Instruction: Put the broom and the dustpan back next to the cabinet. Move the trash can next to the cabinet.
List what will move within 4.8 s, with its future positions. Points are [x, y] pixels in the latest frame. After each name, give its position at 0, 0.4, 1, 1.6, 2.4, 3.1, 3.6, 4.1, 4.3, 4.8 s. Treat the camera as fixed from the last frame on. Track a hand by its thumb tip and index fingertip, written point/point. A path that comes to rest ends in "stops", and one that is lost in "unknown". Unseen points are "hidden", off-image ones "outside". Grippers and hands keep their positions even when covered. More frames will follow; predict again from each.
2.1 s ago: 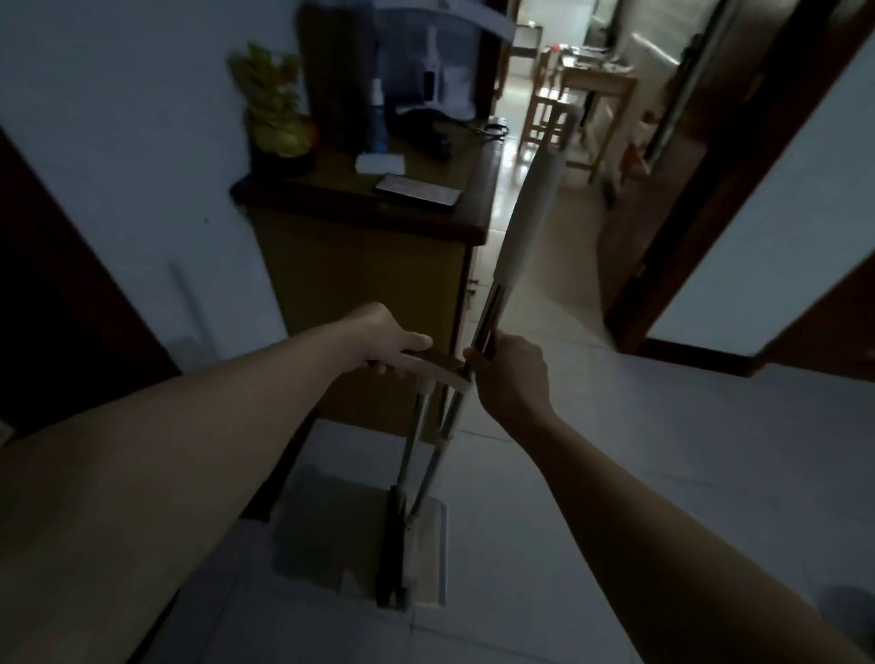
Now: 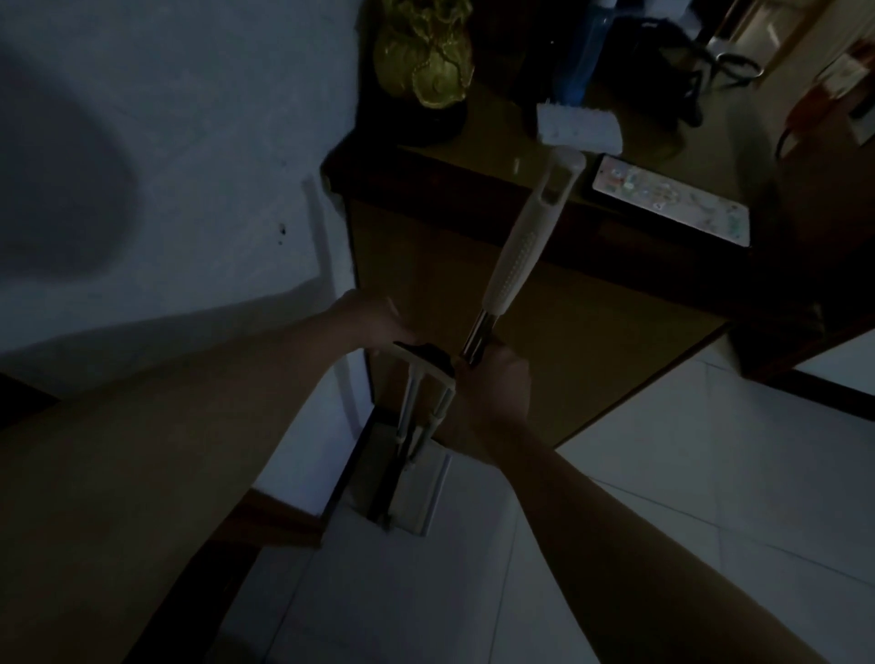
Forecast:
long-handled broom: [462, 367] [474, 382] [486, 403] [496, 407] [509, 412] [508, 406] [508, 406] [508, 406] hidden hidden
upright dustpan: hidden [400, 463] [406, 471] [409, 471] [414, 476] [410, 495] [410, 495] [410, 495] hidden hidden
right hand: [458, 353]/[468, 362] [472, 367]/[483, 368] [487, 387]/[497, 386] [503, 397]/[517, 386] [525, 412]/[541, 410] [535, 477]/[588, 455] [750, 623]/[817, 594] outside outside unknown

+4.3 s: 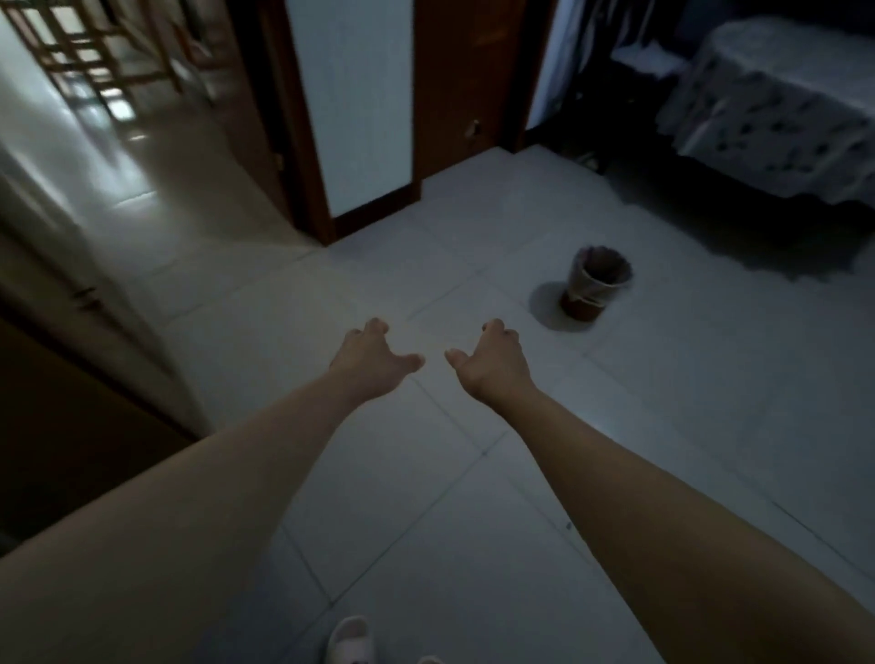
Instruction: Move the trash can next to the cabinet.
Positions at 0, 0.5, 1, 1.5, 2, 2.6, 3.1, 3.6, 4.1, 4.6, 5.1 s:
small trash can with plastic liner: [595, 285] [595, 285] [595, 285] [595, 285] [595, 285] [595, 285] [591, 287] [588, 280] [590, 237] [566, 196] [509, 205]
left hand: [424, 353]/[384, 325] [588, 257]/[555, 240] [689, 207]/[659, 201] [693, 179]/[665, 180] [666, 191]/[643, 194] [611, 247]/[591, 244] [586, 266]/[572, 264] [579, 257]/[566, 258] [579, 211]/[564, 213] [564, 175]/[547, 182] [516, 200]/[502, 212]
right hand: [448, 347]/[487, 327] [622, 272]/[659, 270] [714, 217]/[734, 222] [710, 186]/[723, 195] [689, 198]/[697, 201] [639, 252]/[643, 252] [627, 272]/[631, 271] [626, 260]/[631, 257] [635, 207]/[638, 203] [623, 156]/[623, 149] [570, 156]/[558, 146]

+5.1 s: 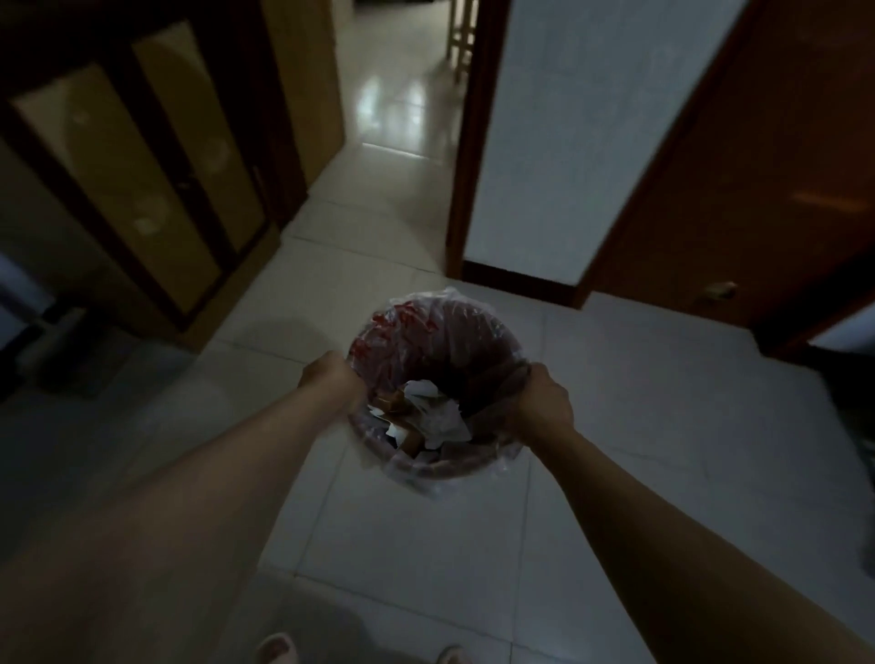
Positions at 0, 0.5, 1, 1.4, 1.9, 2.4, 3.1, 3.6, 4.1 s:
small trash can with plastic liner: [437, 387] [129, 335] outside outside outside [56, 331] [108, 353] [117, 356] [98, 348]
left hand: [348, 385]/[336, 382] [5, 358]/[8, 356] outside outside outside outside [52, 363]/[49, 360] [64, 363]/[58, 358] [64, 357]/[50, 348]
right hand: [470, 409]/[512, 382] [146, 333]/[199, 302] outside/[3, 234] outside outside/[10, 249] [77, 303]/[89, 301] [123, 338]/[139, 333] [136, 338]/[152, 339] [91, 343]/[124, 331]

